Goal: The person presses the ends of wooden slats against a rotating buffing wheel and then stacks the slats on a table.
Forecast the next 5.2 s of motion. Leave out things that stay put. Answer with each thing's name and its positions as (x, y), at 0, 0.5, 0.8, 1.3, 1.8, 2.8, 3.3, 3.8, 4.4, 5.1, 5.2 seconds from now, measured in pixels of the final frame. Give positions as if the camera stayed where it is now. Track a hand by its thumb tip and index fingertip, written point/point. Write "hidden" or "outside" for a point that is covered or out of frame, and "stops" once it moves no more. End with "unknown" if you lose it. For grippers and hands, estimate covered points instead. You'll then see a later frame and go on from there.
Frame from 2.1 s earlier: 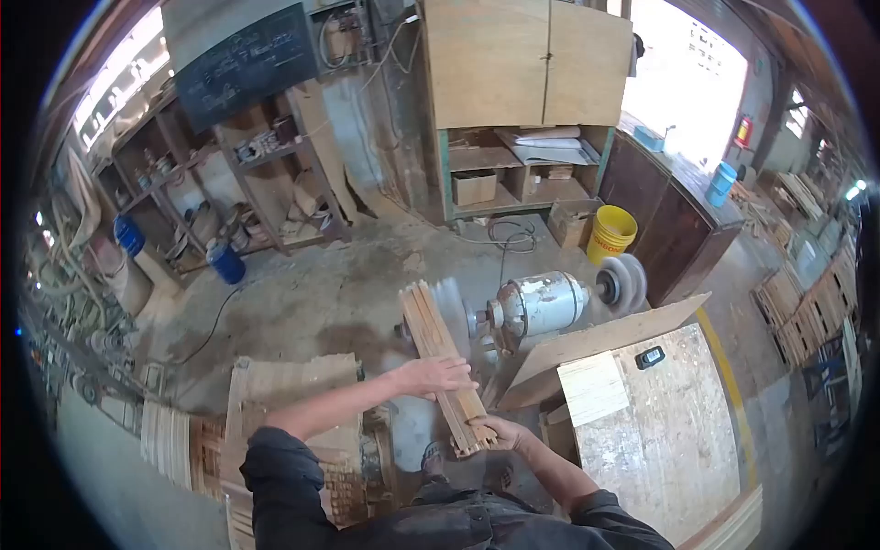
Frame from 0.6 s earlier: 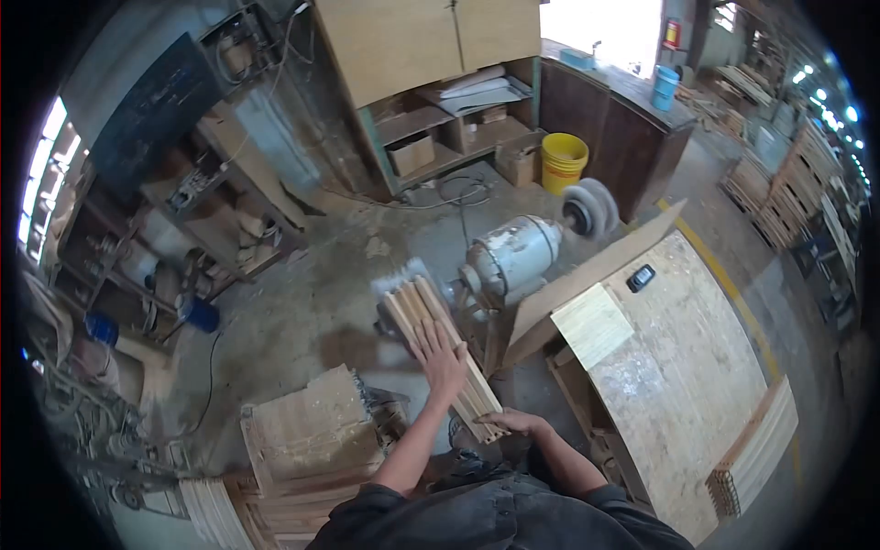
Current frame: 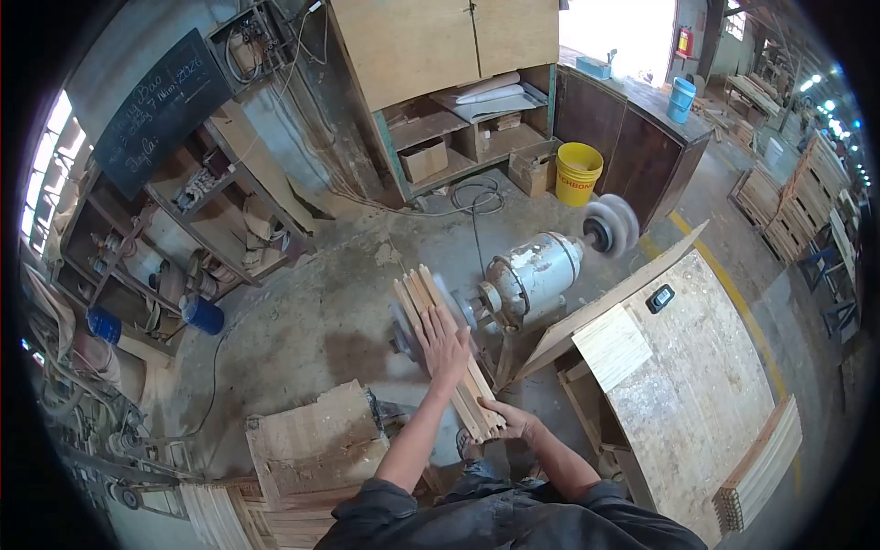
bundle of wooden slats: (448, 355) (450, 355) (467, 380) (452, 356) (470, 384) (447, 351) (474, 387) (700, 374) (641, 383) (438, 341) (446, 361)
left hand: (467, 329)/(437, 308) (459, 335)/(438, 313) (481, 368)/(458, 346) (468, 327)/(442, 306) (492, 363)/(461, 341) (477, 340)/(450, 309) (488, 433)/(507, 380) (672, 438)/(686, 391) (659, 447)/(651, 414) (460, 319)/(427, 297) (463, 329)/(427, 307)
right hand: (483, 400)/(464, 416) (480, 405)/(475, 417) (501, 439)/(498, 450) (487, 399)/(468, 415) (506, 436)/(491, 450) (482, 407)/(470, 418) (514, 438)/(502, 450) (677, 456)/(674, 407) (613, 454)/(624, 426) (468, 384)/(459, 388) (476, 406)/(468, 407)

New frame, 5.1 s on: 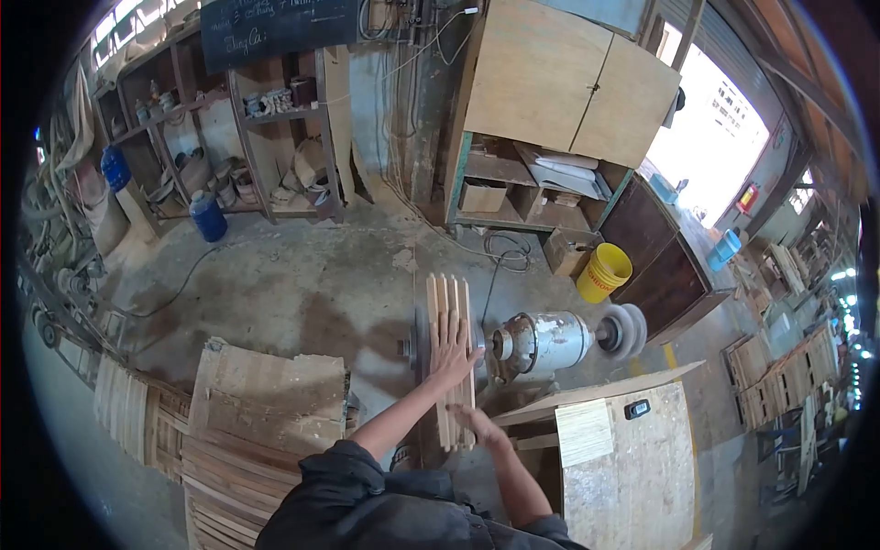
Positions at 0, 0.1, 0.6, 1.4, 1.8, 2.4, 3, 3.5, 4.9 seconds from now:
bundle of wooden slats: (451, 362) (449, 382) (451, 357) (457, 376) (460, 405) (454, 381) (467, 412) (462, 382) (613, 523)
left hand: (482, 352)/(462, 319) (480, 361)/(459, 329) (480, 333)/(457, 302) (488, 343)/(470, 311) (492, 377)/(474, 343) (486, 361)/(467, 330) (497, 385)/(478, 350) (488, 345)/(467, 317) (641, 454)/(637, 466)
right hand: (457, 411)/(444, 410) (455, 432)/(443, 430) (458, 410)/(449, 410) (469, 411)/(438, 423) (474, 446)/(442, 457) (457, 427)/(444, 424) (482, 450)/(458, 458) (483, 416)/(458, 422) outside

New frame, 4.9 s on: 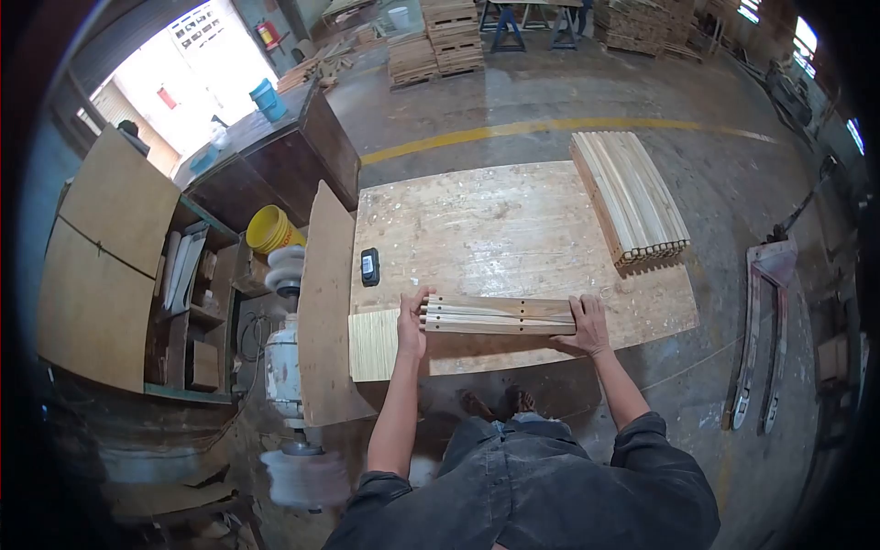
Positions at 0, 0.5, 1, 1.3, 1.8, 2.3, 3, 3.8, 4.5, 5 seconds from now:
bundle of wooden slats: (498, 316) (524, 313) (542, 313) (539, 314) (542, 312) (562, 244) (582, 202) (604, 196) hidden hidden
left hand: (401, 296)/(425, 289) (437, 304)/(437, 296) (502, 332)/(494, 293) (514, 333)/(521, 294) (520, 330)/(529, 291) (575, 262)/(561, 253) (590, 185)/(584, 198) (613, 180)/(619, 182) outside outside
right hand: (551, 339)/(571, 297) (587, 335)/(614, 293) (602, 336)/(620, 297) (601, 335)/(619, 299) (602, 334)/(620, 298) (669, 277)/(690, 273) (670, 272)/(688, 270) (666, 281)/(681, 272) (493, 481)/(491, 470) outside

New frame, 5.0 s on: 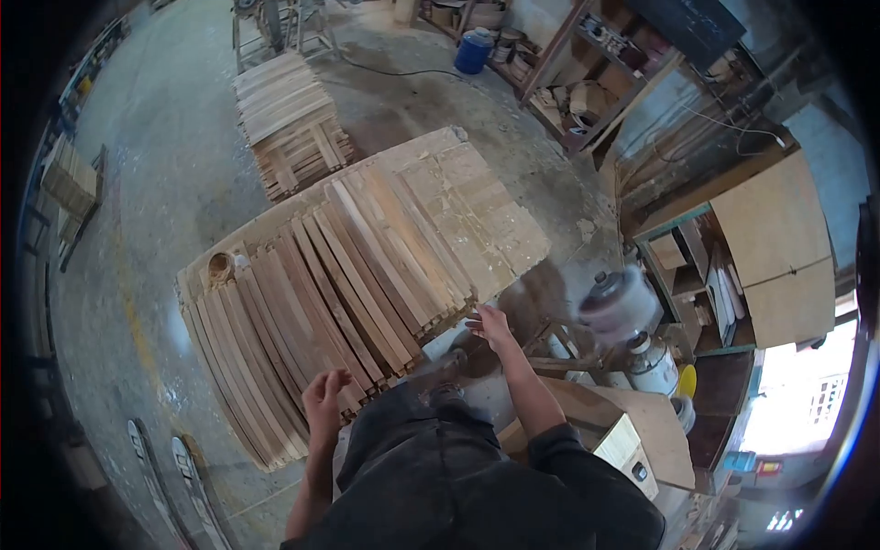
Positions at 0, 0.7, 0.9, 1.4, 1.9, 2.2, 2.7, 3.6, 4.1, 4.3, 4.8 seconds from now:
bundle of wooden slats: (424, 241) (437, 237) (434, 235) (436, 226) (442, 212) (474, 231) (487, 245) (486, 241) (498, 252) (558, 262) (593, 311)
left hand: (334, 373)/(346, 374) (462, 333)/(459, 328) (482, 303)/(484, 281) (457, 278)/(462, 263) (485, 258)/(452, 252) (524, 279)/(484, 259) (514, 288)/(486, 272) (484, 315)/(477, 314) (492, 264)/(526, 243) (535, 276)/(549, 247) (603, 323)/(588, 302)
right hand: (476, 303)/(470, 307) (489, 281)/(483, 295) (476, 272)/(478, 291) (484, 266)/(483, 283) (499, 264)/(490, 274) (517, 290)/(502, 292) (514, 298)/(530, 279) (504, 301)/(528, 271) (528, 310)/(538, 272) (585, 304)/(601, 270) (555, 352)/(552, 350)

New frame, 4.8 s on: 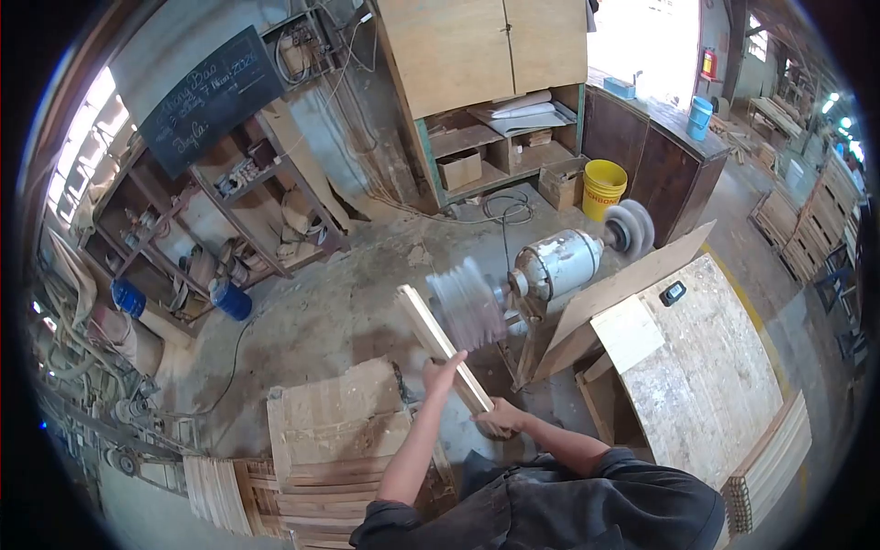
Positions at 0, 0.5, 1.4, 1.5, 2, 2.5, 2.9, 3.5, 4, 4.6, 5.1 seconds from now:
bundle of wooden slats: (448, 357) (470, 310) (481, 335) (487, 337) (481, 309) (476, 323) (494, 348) (486, 341) (469, 307) (482, 322) (473, 322)
left hand: (461, 355)/(440, 356) (491, 304)/(469, 279) unknown
right hand: (471, 420)/(475, 410) (483, 351)/(476, 362) (500, 384)/(507, 395) (506, 392)/(511, 401) (499, 341)/(481, 359) (493, 365)/(476, 384) (523, 383)/(504, 401) (511, 384)/(505, 390) (493, 331)/(477, 352) (504, 356)/(485, 374) (498, 349)/(485, 368)

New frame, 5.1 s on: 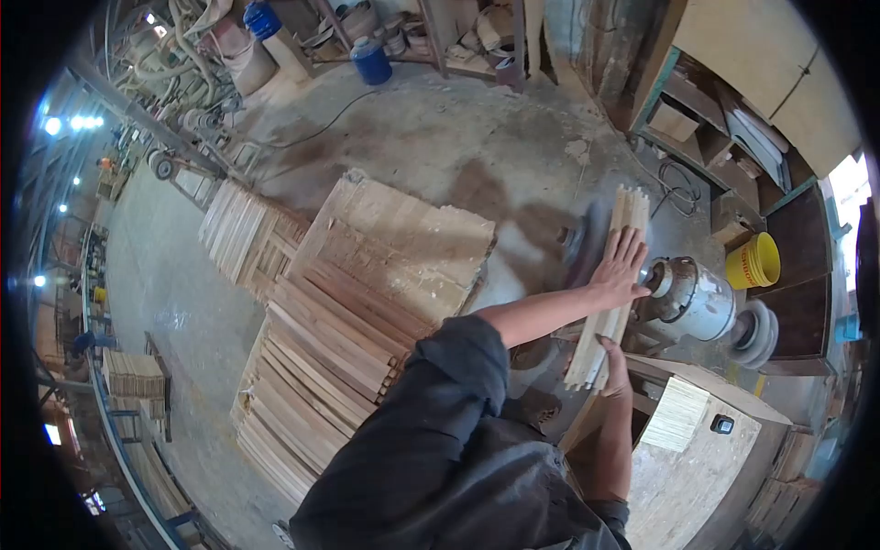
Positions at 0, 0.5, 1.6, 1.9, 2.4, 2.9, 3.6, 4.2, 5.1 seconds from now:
bundle of wooden slats: (609, 290) (609, 284) (616, 273) (604, 305) (608, 311) (605, 326) (647, 479) (694, 520) (613, 273)
left hand: (648, 293)/(643, 243) (647, 282)/(641, 235) (645, 275)/(649, 236) (630, 319)/(635, 278) (636, 318)/(646, 278) (629, 326)/(638, 286) (623, 473)/(667, 465) (659, 529)/(695, 511) (615, 321)/(588, 289)
right hand: (607, 338)/(578, 339) (610, 326)/(579, 333) (600, 320)/(585, 313) (577, 363)/(558, 361) (582, 360)/(560, 355) (589, 370)/(563, 363) (668, 515)/(647, 494) (625, 507)/(633, 515) (553, 359)/(561, 348)

